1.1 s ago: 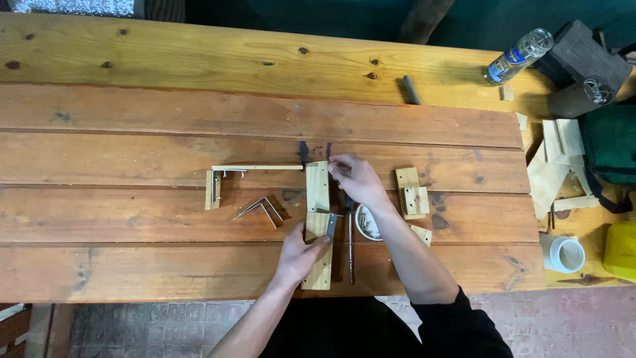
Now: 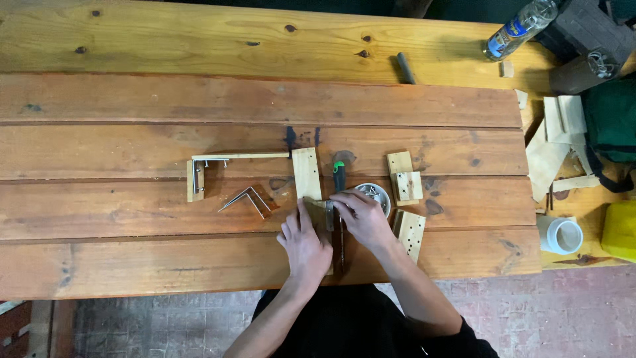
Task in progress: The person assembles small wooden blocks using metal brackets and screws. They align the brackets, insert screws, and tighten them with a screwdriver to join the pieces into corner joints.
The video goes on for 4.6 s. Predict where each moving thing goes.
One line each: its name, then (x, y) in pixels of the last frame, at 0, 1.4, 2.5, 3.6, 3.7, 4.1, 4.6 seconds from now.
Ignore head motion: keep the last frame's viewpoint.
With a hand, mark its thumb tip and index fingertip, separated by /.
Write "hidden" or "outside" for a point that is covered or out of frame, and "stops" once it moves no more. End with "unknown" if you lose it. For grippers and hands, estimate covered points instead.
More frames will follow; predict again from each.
green and black screwdriver: (340, 197) (340, 197) (340, 197) (400, 225) (393, 229) (369, 242) (370, 239)
left hand: (321, 233)/(299, 201) (333, 230)/(333, 222) (331, 230)/(327, 231) (332, 230)/(331, 226) stops
right hand: (336, 203)/(331, 197) (366, 205)/(365, 207) (334, 226)/(333, 224) (364, 228)/(362, 225) (359, 229)/(356, 228) (341, 237)/(345, 238) (341, 234)/(347, 233)

